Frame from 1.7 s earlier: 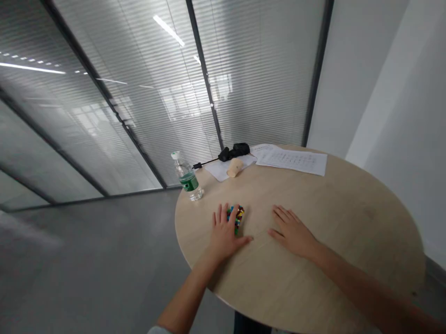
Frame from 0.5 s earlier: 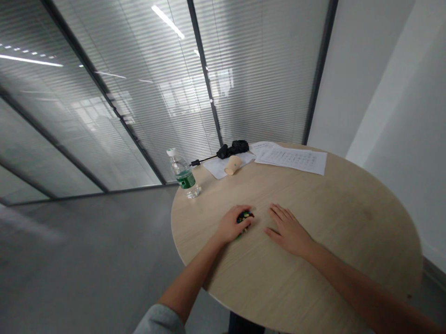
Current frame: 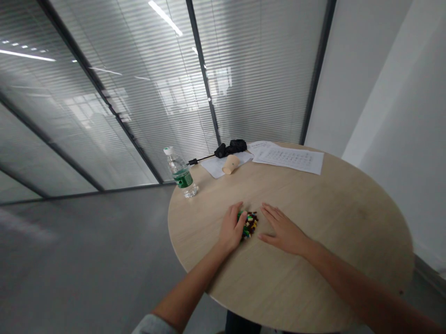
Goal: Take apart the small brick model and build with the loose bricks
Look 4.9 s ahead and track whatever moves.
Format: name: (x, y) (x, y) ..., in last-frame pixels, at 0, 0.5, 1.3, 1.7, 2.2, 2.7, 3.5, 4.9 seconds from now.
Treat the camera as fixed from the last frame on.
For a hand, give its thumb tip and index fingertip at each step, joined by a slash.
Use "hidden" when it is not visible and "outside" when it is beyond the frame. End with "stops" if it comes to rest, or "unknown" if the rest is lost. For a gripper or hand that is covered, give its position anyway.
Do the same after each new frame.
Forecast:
pile of small colorful bricks: (249, 225) (257, 226) (260, 232) (260, 234) stops
left hand: (246, 212)/(246, 204) (261, 215)/(257, 205) (253, 197)/(259, 194) (256, 200)/(264, 198) (269, 234)/(271, 208) (266, 258)/(271, 208) (262, 255)/(268, 208) (262, 221)/(263, 225)
right hand: (260, 235)/(258, 209) (252, 244)/(246, 209) (256, 245)/(252, 212) (256, 250)/(251, 215) (258, 247)/(253, 223) (262, 243)/(256, 224) (264, 231)/(257, 227) (267, 219)/(265, 220)

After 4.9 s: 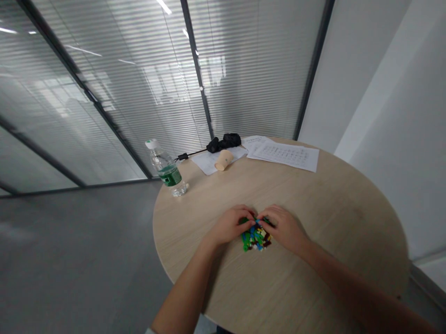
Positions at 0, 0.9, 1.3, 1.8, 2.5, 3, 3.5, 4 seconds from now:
left hand: (256, 223)/(257, 227) (257, 219)/(257, 224) (257, 220)/(256, 224) (238, 210)/(237, 212) (237, 213)/(235, 215) (243, 216)/(240, 220) (244, 212)/(244, 211) (243, 221)/(246, 222)
right hand: (261, 220)/(258, 221) (259, 218)/(257, 222) (258, 219)/(256, 222) (254, 234)/(249, 215) (251, 254)/(242, 225) (252, 250)/(243, 220) (251, 250)/(245, 214) (252, 245)/(243, 224)

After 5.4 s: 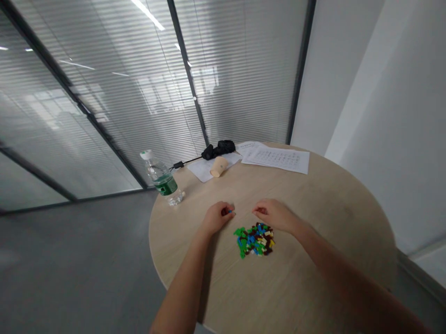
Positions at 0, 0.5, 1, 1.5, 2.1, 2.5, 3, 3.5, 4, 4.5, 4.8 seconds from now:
left hand: (233, 214)/(232, 212) (232, 216)/(234, 212) (235, 213)/(238, 212) (250, 218)/(250, 215) (236, 210)/(237, 209) (232, 212)/(236, 211) (234, 209)/(237, 207) (236, 213)/(238, 214) (230, 213)/(238, 211) (235, 212)/(240, 209) (235, 216)/(239, 210)
right hand: (256, 213)/(254, 216) (261, 225)/(260, 226) (260, 229)/(260, 227) (255, 218)/(255, 220) (257, 214)/(253, 214) (258, 215)/(254, 216) (258, 215)/(254, 216) (257, 218)/(255, 220) (257, 220)/(254, 222) (251, 232)/(251, 233) (253, 233)/(253, 234)

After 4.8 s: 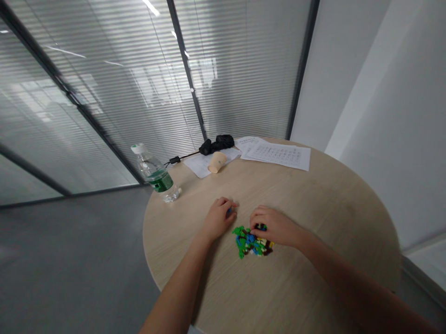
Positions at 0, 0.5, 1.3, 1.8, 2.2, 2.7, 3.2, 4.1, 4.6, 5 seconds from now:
small dark brown brick piece: hidden hidden (251, 215) (252, 213) (252, 206) hidden hidden (252, 213) stops
left hand: (233, 214)/(238, 208) (230, 211)/(235, 210) (248, 217)/(249, 213) (246, 217)/(248, 217) (242, 212)/(244, 213) (246, 216)/(252, 211) (246, 214)/(249, 208) (252, 215)/(253, 213) stops
right hand: (252, 232)/(252, 233) (252, 233)/(252, 234) (255, 216)/(253, 217) (256, 212)/(253, 215) (255, 208)/(253, 207) (255, 209)/(252, 210) (260, 219)/(256, 220) (254, 214)/(253, 214) (253, 213)/(252, 208) (252, 213)/(248, 205)

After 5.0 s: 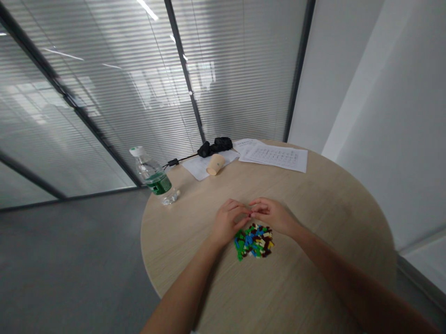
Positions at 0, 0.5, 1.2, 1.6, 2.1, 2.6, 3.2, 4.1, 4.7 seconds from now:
small dark brown brick piece: (249, 217) (242, 206) stops
left hand: (251, 217)/(252, 215) (237, 209)/(238, 208) (236, 210)/(237, 209) (239, 213)/(241, 210) (241, 215)/(244, 211) (237, 213)/(241, 206) (241, 214)/(246, 211) (238, 212)/(238, 212) (238, 212)/(238, 211)
right hand: (251, 215)/(247, 207) (255, 209)/(252, 205) (255, 215)/(250, 210) (249, 216)/(244, 206) (250, 216)/(244, 207) (253, 219)/(250, 219) (253, 221)/(253, 223) (253, 211)/(250, 210) (254, 212)/(250, 211)

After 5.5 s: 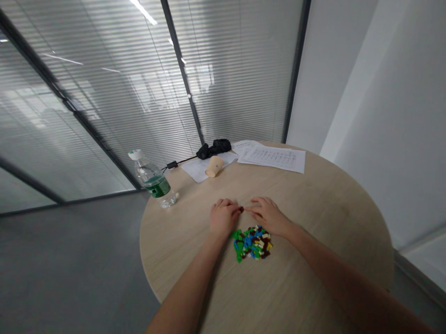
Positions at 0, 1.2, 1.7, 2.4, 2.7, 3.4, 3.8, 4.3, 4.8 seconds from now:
left hand: (240, 211)/(240, 210) (231, 215)/(232, 213) (233, 215)/(236, 214) (247, 216)/(249, 216) (244, 217)/(245, 218) (238, 213)/(240, 213) stops
right hand: (253, 213)/(244, 209) (253, 227)/(250, 227) (254, 235)/(248, 235) (250, 216)/(247, 216) (250, 216)/(246, 217) (253, 213)/(248, 213) (251, 222)/(248, 224) (251, 226)/(250, 226) (253, 228)/(252, 229)

